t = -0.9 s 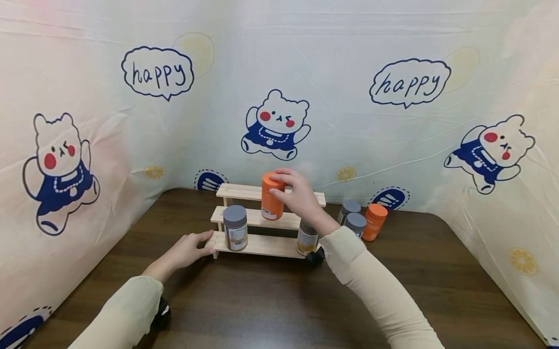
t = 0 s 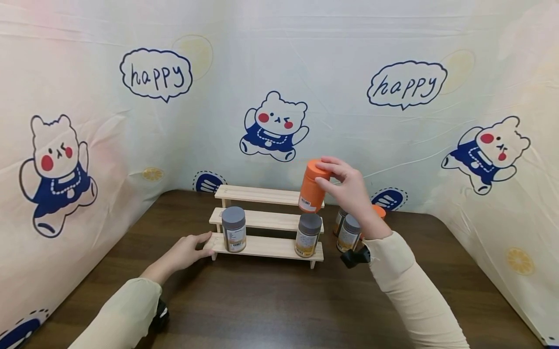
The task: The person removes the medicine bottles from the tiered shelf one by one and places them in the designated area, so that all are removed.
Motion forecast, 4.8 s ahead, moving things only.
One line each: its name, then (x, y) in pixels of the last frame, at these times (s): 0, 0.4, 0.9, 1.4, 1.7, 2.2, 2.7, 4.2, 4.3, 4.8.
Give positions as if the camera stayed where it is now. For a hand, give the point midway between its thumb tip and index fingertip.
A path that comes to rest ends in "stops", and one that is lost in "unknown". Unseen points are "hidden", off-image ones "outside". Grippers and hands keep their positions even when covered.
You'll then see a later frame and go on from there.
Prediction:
orange medicine bottle: (314, 186) (331, 190) (354, 192) (376, 199) (385, 207) (383, 223) (376, 237) stops
right hand: (308, 171) (328, 174) (354, 177) (376, 182) (385, 190) (381, 208) (372, 223) (372, 229) (372, 228) (371, 214)

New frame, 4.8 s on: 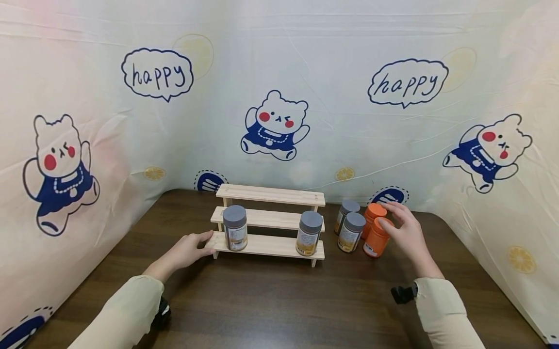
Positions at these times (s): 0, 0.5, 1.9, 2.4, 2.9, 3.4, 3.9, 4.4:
gray-capped medicine bottle: (308, 234) (308, 234) (308, 233) (309, 233) (312, 236) (331, 238) (347, 245) (354, 249)
right hand: (372, 213) (349, 207) (301, 226) (301, 225) (306, 227) (327, 228) (342, 234) (350, 239)

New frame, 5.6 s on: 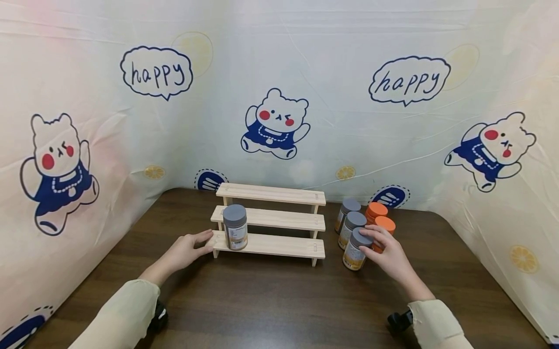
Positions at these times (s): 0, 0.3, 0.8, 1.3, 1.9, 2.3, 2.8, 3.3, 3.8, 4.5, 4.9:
gray-capped medicine bottle: (236, 227) (236, 227) (236, 227) (236, 227) (236, 227) (236, 227) (236, 227) (236, 228) (236, 228) (252, 222) (276, 215)
right hand: (352, 240) (353, 239) (348, 225) (318, 215) (272, 207) (239, 213) (225, 220) (223, 220) (224, 219) (243, 213) (272, 207)

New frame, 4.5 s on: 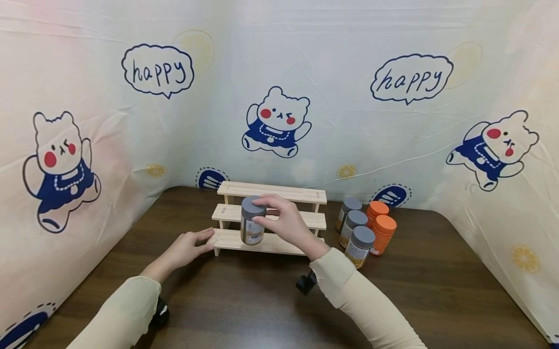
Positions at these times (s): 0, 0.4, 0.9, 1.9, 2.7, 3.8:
gray-capped medicine bottle: (253, 220) (277, 214) (313, 209) (389, 216) (393, 247) (388, 254)
right hand: (244, 211) (273, 205) (314, 199) (395, 205) (393, 233) (386, 243)

